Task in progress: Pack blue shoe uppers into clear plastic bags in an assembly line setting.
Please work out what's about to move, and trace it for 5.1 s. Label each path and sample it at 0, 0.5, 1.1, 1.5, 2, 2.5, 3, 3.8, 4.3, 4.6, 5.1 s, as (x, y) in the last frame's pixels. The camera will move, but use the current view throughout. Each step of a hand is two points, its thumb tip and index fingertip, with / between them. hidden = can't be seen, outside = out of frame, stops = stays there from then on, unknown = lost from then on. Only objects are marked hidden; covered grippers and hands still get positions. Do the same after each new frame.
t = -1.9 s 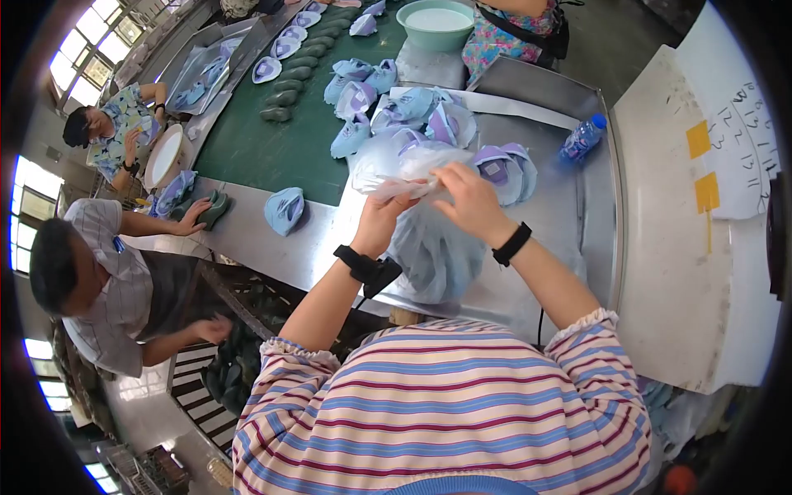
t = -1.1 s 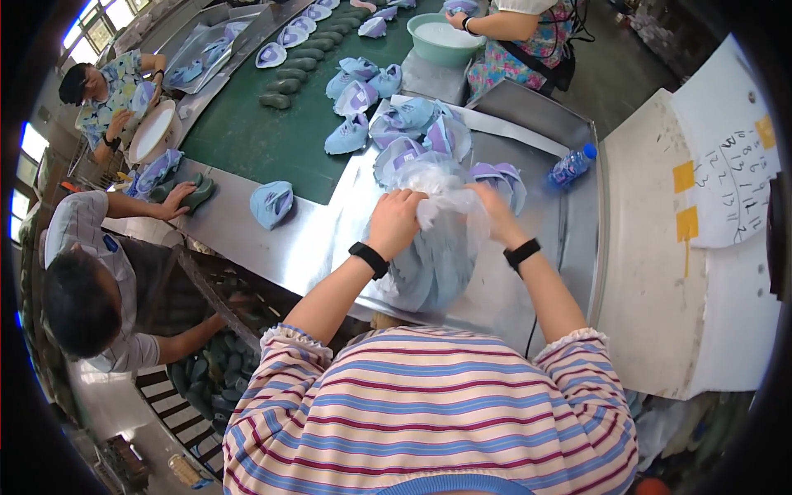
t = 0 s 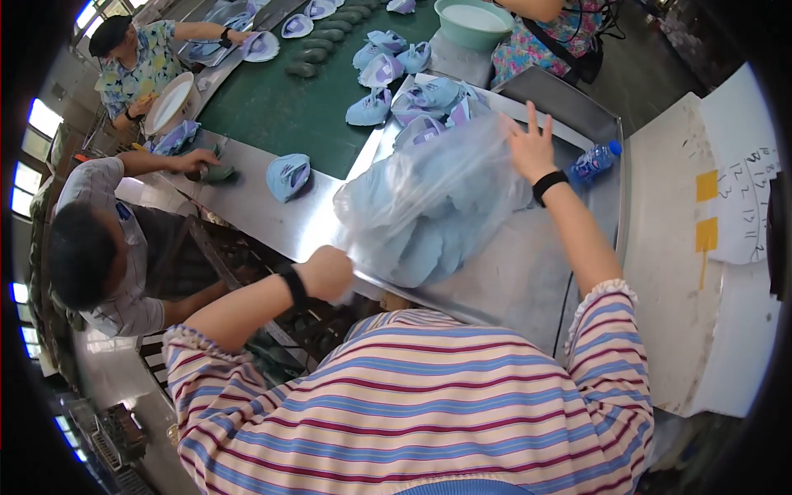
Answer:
clear plastic bag: (427, 204) (413, 207) (426, 218) (416, 208) (407, 219) stops
stack of blue shoe uppers: hidden hidden (460, 190) (460, 190) (450, 211) (421, 188) (423, 209) (398, 155) (398, 154) (392, 156) (452, 97)
left hand: (337, 281)/(331, 280) (396, 214)/(403, 192) (358, 314)/(367, 288) (371, 165)/(368, 158) (446, 213)/(426, 172) (396, 173)/(392, 143) (415, 195)/(399, 173) (357, 135)/(364, 126) (363, 140)/(372, 134) (360, 116)/(369, 128) (417, 95)/(432, 78)
right hand: (517, 144)/(510, 127) (454, 173)/(441, 169) (517, 260)/(506, 253) (481, 137)/(479, 128) (481, 186)/(470, 190) (488, 201)/(497, 155) (445, 226)/(450, 189) (474, 196)/(479, 188) (447, 201)/(467, 184) (444, 178)/(457, 141) (500, 122)/(491, 112)

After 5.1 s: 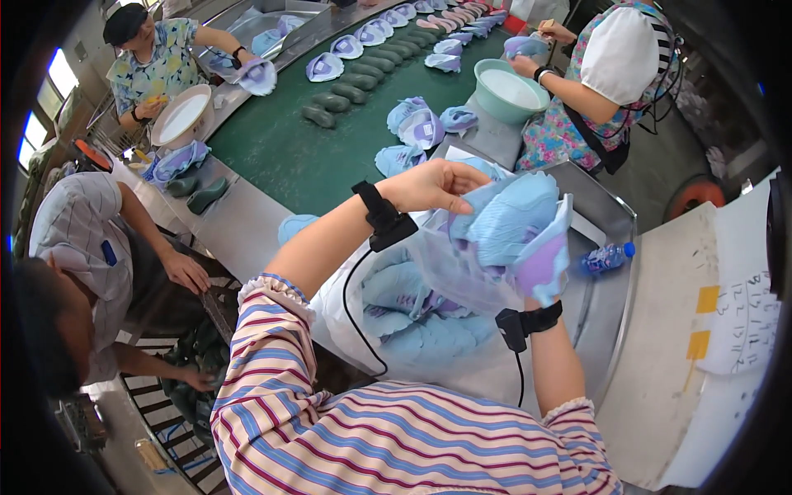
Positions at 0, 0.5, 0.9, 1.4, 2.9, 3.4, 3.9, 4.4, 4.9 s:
clear plastic bag: (421, 303) (421, 303) (421, 303) (415, 302) (423, 332) stops
stack of blue shoe uppers: (520, 233) (466, 235) (295, 105) (287, 123) stops
stack of blue shoe uppers: (398, 287) (398, 287) (398, 287) (398, 287) (393, 266) (407, 276) (414, 284) (431, 282) (414, 234)
left hand: (476, 209)/(492, 189) (470, 238)/(467, 217) (281, 108)/(281, 107) (427, 325)/(435, 310) (387, 250)/(359, 230) (394, 288)/(390, 253) (386, 289)/(389, 276) (405, 270)/(399, 272) (372, 199)/(390, 198)
right hand: (541, 236)/(532, 221) (485, 236)/(495, 216) (472, 256)/(472, 235) (469, 294)/(469, 280) (532, 223)/(517, 228) (432, 273)/(426, 236) (453, 318)/(454, 288) (447, 311)/(452, 289) (543, 312)/(527, 274)

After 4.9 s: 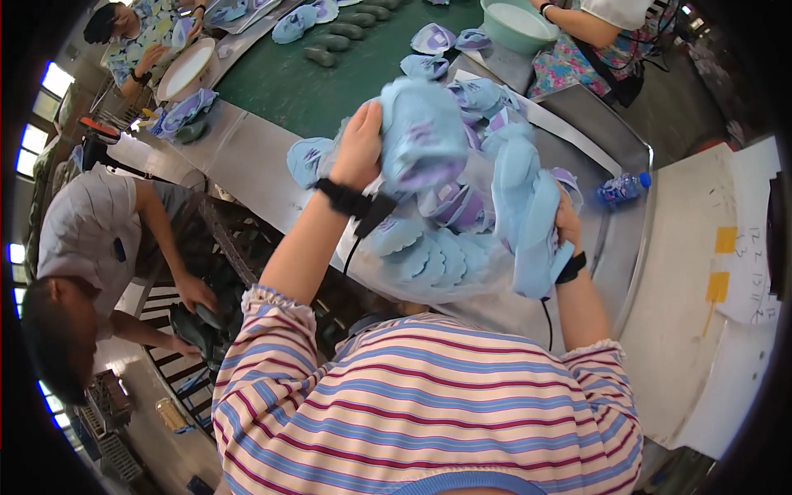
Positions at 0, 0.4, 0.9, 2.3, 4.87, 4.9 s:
clear plastic bag: (427, 229) (427, 229) (427, 229) (423, 214) (453, 262) (453, 262)
stack of blue shoe uppers: (421, 136) (447, 118) (447, 118) (447, 118) hidden hidden
bunch of blue shoe uppers: (527, 217) (518, 221) (492, 219) (253, 48) (311, 32) (311, 32)
stack of blue shoe uppers: (455, 205) (455, 205) (455, 205) hidden (513, 192) (521, 200)
left hand: (377, 101)/(396, 102) (413, 78)/(409, 66) (381, 186)/(375, 165) (309, 36)/(307, 33) (442, 153)/(445, 152) (458, 159)/(457, 166)
right hand: (556, 217)/(539, 179) (547, 222)/(526, 188) (511, 206)/(493, 193) (478, 219)/(470, 218) (569, 220)/(530, 192) (593, 199)/(541, 166)

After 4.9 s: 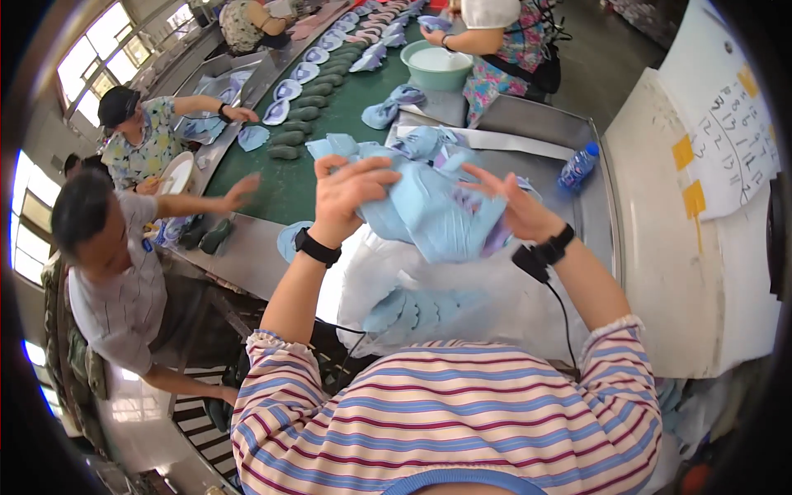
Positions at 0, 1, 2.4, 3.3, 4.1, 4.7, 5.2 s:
stack of blue shoe uppers: (423, 200) (380, 160) (379, 155) (335, 170) (363, 166) (402, 187) (367, 169)
left hand: (379, 192)/(375, 196) (373, 171)/(332, 141) (339, 161)/(353, 157) (309, 173)/(314, 181) (336, 165)/(341, 175) (360, 204)/(356, 210) (334, 202)/(343, 179)
right hand: (505, 177)/(462, 174) (439, 236)/(455, 235) (442, 233)/(443, 229) (507, 177)/(505, 169) (508, 139)/(490, 135) (449, 204)/(453, 195) (436, 224)/(441, 219)

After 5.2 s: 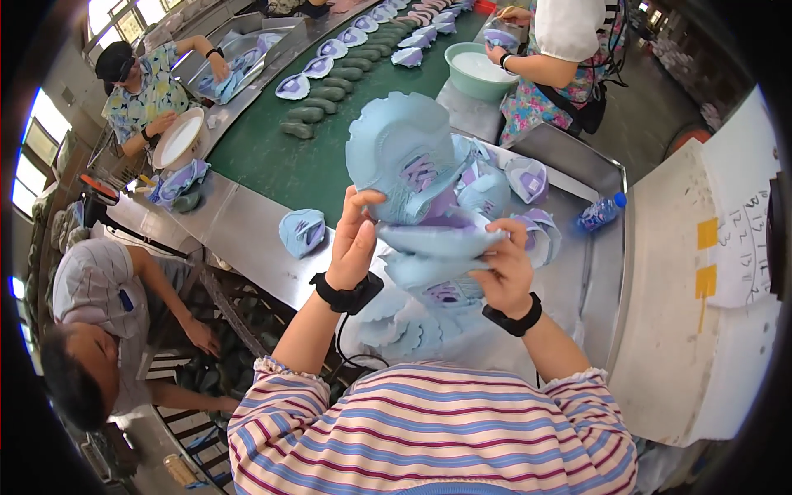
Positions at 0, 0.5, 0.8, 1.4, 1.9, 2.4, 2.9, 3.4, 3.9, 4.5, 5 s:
clear plastic bag: (427, 324) (427, 324) (427, 324) (427, 324) (443, 295) (423, 303) (403, 296) (441, 315) stops
stack of blue shoe uppers: (418, 198) (425, 221) (427, 209) (244, 117) (249, 138) stops
stack of blue shoe uppers: (411, 332) (411, 332) (411, 332) (411, 332) (411, 332) (399, 324) (405, 322) (413, 333) (426, 327) (397, 215) (400, 201)
left hand: (369, 225)/(382, 196) (345, 160)/(380, 161) (407, 210)/(407, 181) (251, 134)/(228, 130) (403, 288)/(405, 263) (357, 329)/(355, 293) (371, 328)/(380, 299) (379, 334)/(422, 300) (386, 332)/(412, 298) (383, 256)/(373, 202) (373, 192)/(380, 180)
right hand: (473, 269)/(479, 264) (468, 214)/(458, 204) (459, 198)/(456, 198) (445, 246)/(439, 240) (486, 246)/(485, 229) (420, 328)/(422, 307) (423, 317)/(428, 296) (434, 344)/(423, 306) (481, 320)/(469, 294) (488, 281)/(477, 278) (434, 264)/(453, 212)

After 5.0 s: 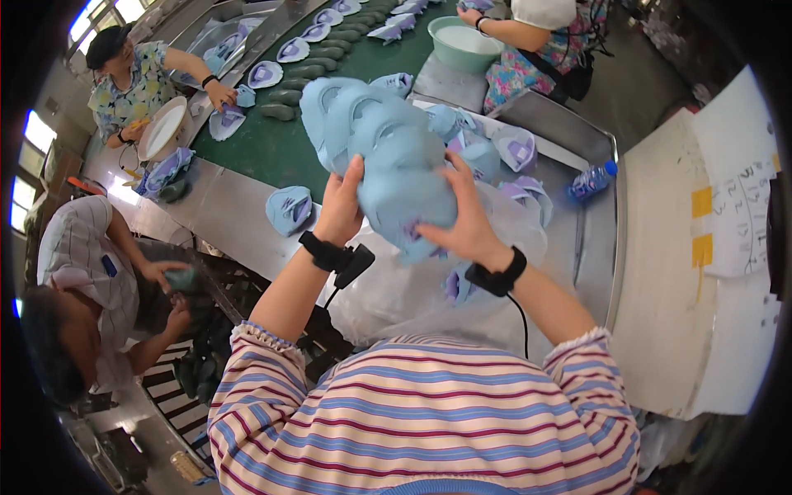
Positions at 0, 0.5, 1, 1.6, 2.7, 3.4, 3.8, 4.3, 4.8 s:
clear plastic bag: (433, 278) (433, 278) (433, 278) (433, 278) (433, 278) (433, 278) (407, 269) (450, 277) (453, 281)
stack of blue shoe uppers: (381, 158) (372, 140) (384, 147) (385, 157) (353, 137) (286, 114) (221, 101) stops
blue shoe upper: (463, 285) (463, 285) (463, 285) (463, 285) (463, 285) (463, 285) (463, 285) (476, 284) (466, 306)
left hand: (355, 155)/(363, 145) (351, 149)/(350, 135) (365, 170)/(371, 155) (333, 159)/(352, 144) (314, 147)/(351, 146) (255, 114)/(258, 111) (413, 203)/(421, 211) (461, 294)/(455, 265) (456, 308)/(467, 292)
right hand: (421, 226)/(437, 170) (443, 221)/(448, 209) (484, 220)/(485, 217) (478, 229)/(479, 234) (416, 201)/(432, 148) (412, 207)/(410, 173) (455, 247)/(454, 242) (497, 295)/(502, 260) (492, 282)/(495, 265)

